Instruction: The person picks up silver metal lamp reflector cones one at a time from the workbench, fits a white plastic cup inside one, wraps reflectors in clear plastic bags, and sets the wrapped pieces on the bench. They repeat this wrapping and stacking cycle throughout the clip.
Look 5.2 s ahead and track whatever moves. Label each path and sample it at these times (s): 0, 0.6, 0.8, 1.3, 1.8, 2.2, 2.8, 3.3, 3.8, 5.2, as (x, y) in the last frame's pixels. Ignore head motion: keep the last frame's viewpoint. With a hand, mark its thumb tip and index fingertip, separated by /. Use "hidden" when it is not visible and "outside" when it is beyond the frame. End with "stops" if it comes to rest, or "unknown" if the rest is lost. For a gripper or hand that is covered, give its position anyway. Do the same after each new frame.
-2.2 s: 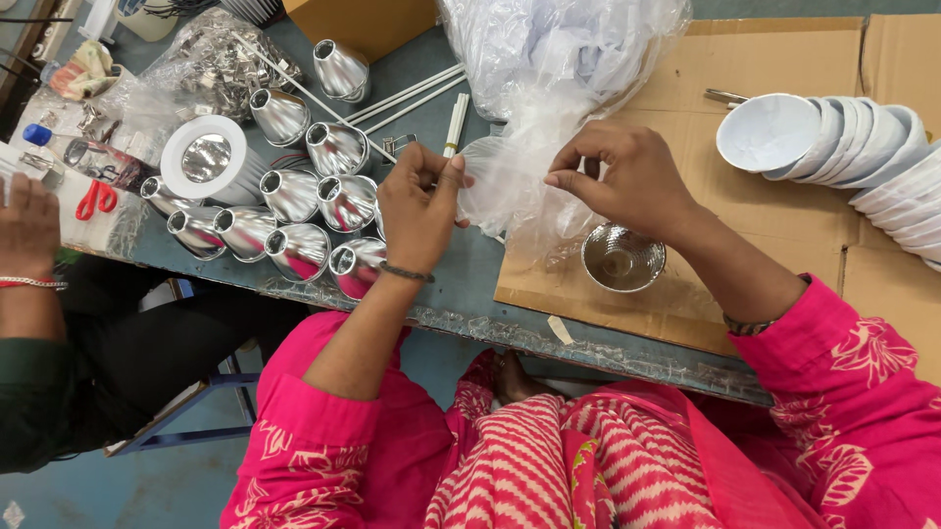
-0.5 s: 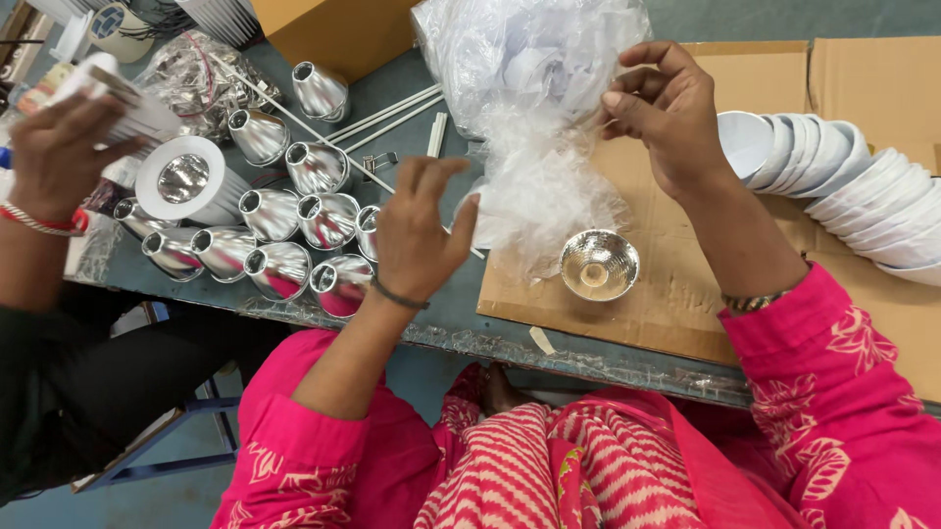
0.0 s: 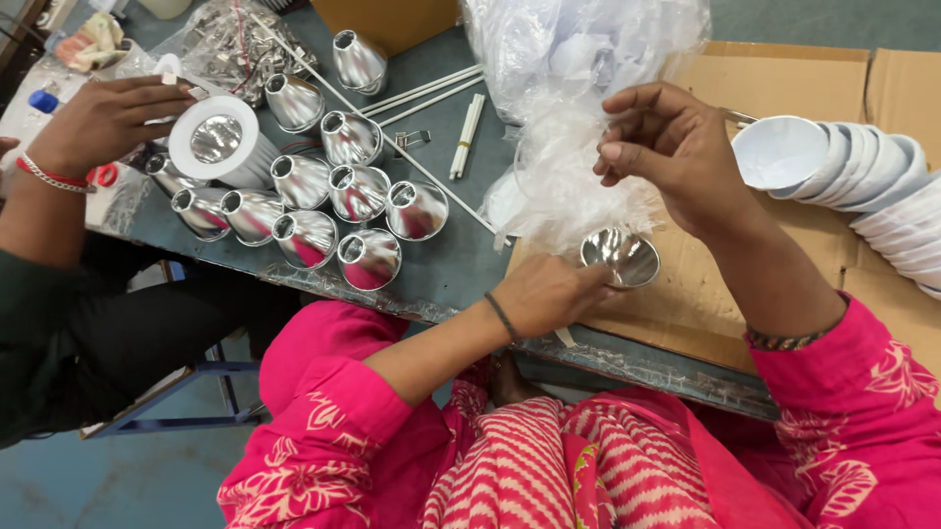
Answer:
silver reflector cone: (619, 257) (526, 259) (528, 260) (521, 252) (523, 255) (514, 236) (511, 233) (510, 237) (505, 239) (531, 236)
clear plastic lens disc: (562, 165) (549, 205) (550, 222) (533, 244) (539, 249) (530, 233) (527, 228) (529, 232) (526, 232) (540, 245)
left hand: (607, 297)/(601, 279) (533, 308)/(508, 264) (535, 309)/(531, 242) (546, 295)/(527, 233) (549, 302)/(524, 209) (548, 284)/(515, 185) (545, 273)/(515, 187) (544, 276)/(515, 194) (541, 279)/(512, 195) (548, 256)/(533, 200)
right hand: (611, 150)/(609, 110) (599, 185)/(584, 146) (583, 197)/(562, 164) (548, 257)/(530, 200) (547, 274)/(526, 180) (547, 281)/(524, 185) (538, 274)/(522, 181) (540, 278)/(518, 184) (537, 279)/(514, 183) (554, 239)/(534, 199)

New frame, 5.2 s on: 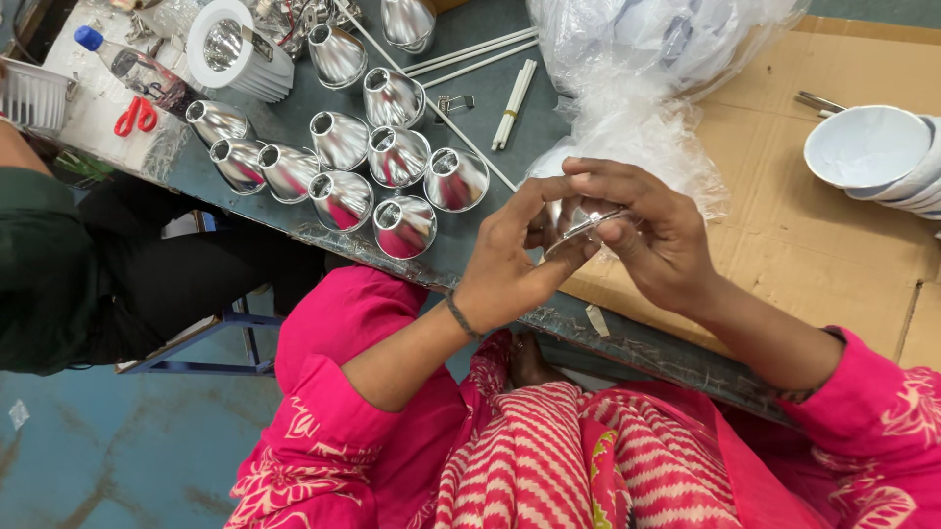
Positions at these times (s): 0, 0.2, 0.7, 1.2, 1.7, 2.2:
silver reflector cone: (578, 220) (579, 225) (588, 203) (577, 235) (585, 250) (571, 205)
clear plastic lens disc: (585, 231) (588, 235) (599, 218) (581, 242) (591, 258) (571, 205)
left hand: (592, 243)/(582, 183) (593, 248)/(578, 190) (597, 242)/(568, 158) (601, 251)/(572, 194) (608, 261)/(584, 216) (569, 207)/(550, 170)
right hand: (602, 226)/(585, 181) (599, 228)/(582, 203) (623, 223)/(620, 155) (596, 238)/(581, 210) (596, 247)/(590, 233) (637, 202)/(589, 149)

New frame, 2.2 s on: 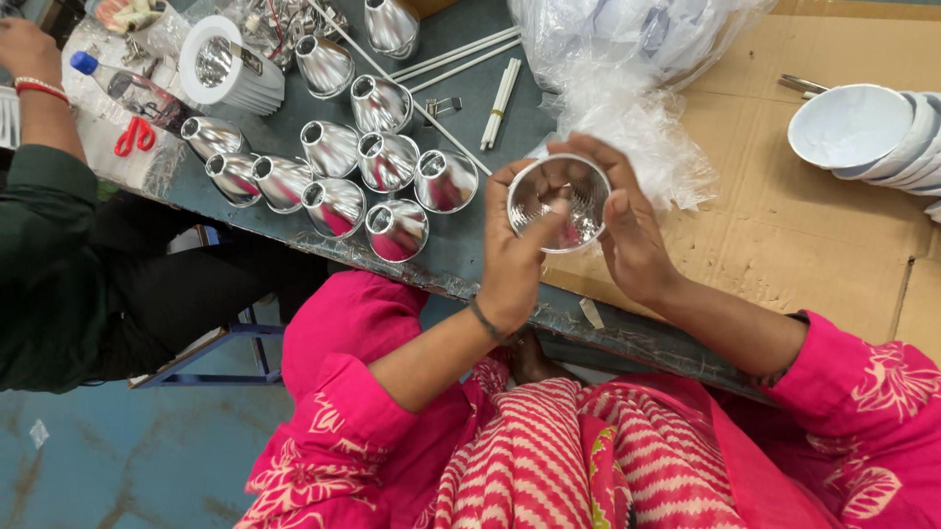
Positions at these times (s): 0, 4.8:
silver reflector cone: (559, 203) (267, 125)
left hand: (558, 205)/(538, 168) (566, 210)/(556, 137)
right hand: (622, 197)/(574, 146) (614, 194)/(637, 176)

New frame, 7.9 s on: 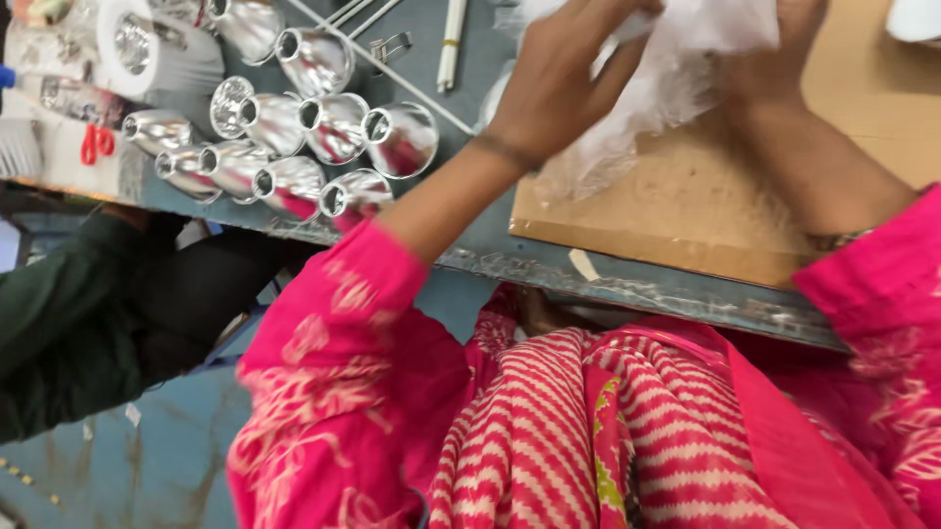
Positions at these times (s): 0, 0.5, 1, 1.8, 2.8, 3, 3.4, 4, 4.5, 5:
silver reflector cone: hidden hidden outside (714, 132) (930, 143) stops
clear plastic lens disc: hidden hidden hidden hidden (531, 117) (539, 122) (483, 87) (497, 102) (508, 131) (514, 118)
crumpled clear plastic film: (625, 118) (625, 118) (625, 118) (625, 118) (571, 76) (589, 77) (565, 75) (547, 90) (556, 105) (550, 107)

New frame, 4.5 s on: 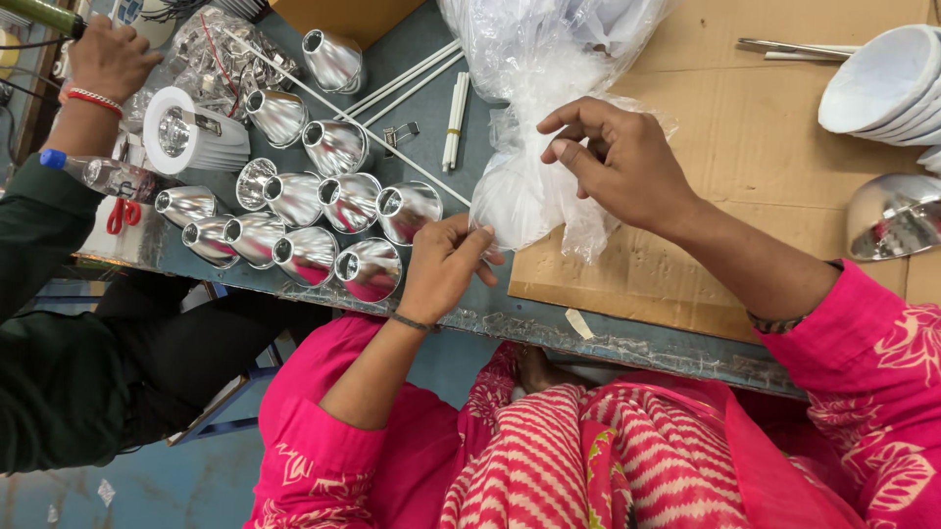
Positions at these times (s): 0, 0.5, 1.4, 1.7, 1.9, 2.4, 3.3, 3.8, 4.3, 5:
clear plastic lens disc: (512, 209) (519, 200) (493, 208) (485, 203) (486, 206) (551, 236) (496, 212) (503, 213) (456, 212) hidden
crumpled clear plastic film: (556, 188) (552, 192) (565, 192) (564, 191) (574, 190) (574, 190) (520, 220) (521, 215) (488, 229) (529, 218)
left hand: (489, 231)/(496, 244) (479, 242)/(467, 249) (447, 217)/(482, 209) (438, 213)/(469, 207) (444, 219)/(471, 225) (524, 261)/(488, 188) (484, 235)/(483, 217) (469, 214)/(500, 210) (439, 214)/(437, 194) (472, 272)/(510, 238)
right hand: (557, 148)/(545, 130) (569, 143)/(546, 133) (589, 106)/(586, 101) (585, 143)/(592, 149) (543, 205)/(550, 176) (553, 192)/(521, 184) (532, 218)/(516, 183) (556, 225)/(551, 207) (538, 227)/(519, 199) (582, 169)/(567, 168)

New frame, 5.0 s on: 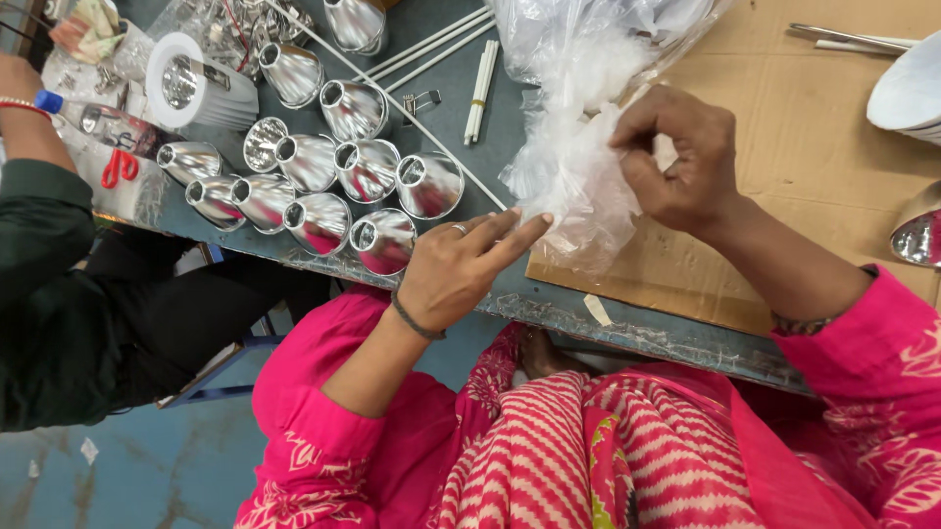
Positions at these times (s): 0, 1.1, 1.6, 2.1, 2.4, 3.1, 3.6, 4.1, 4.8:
clear plastic lens disc: hidden (519, 189) (507, 164) (511, 159) (519, 174) (523, 206) (538, 202) (513, 186) (510, 191)
crumpled clear plastic film: (576, 191) (584, 200) (567, 192) (543, 182) (540, 185) (567, 220) stops
left hand: (497, 248)/(543, 214) (478, 190)/(477, 192) (468, 156)/(456, 172) (472, 137)/(456, 151) (485, 150)/(473, 181) (533, 211)/(519, 195) (534, 204)/(519, 198) (525, 190)/(516, 198) (532, 192)/(531, 197)
right hand: (625, 147)/(609, 144) (595, 123)/(596, 123) (596, 118)/(593, 128) (573, 143)/(574, 141) (587, 137)/(594, 113) (542, 199)/(547, 188) (549, 201)/(559, 194) (563, 179)/(563, 166) (540, 230)/(549, 199)

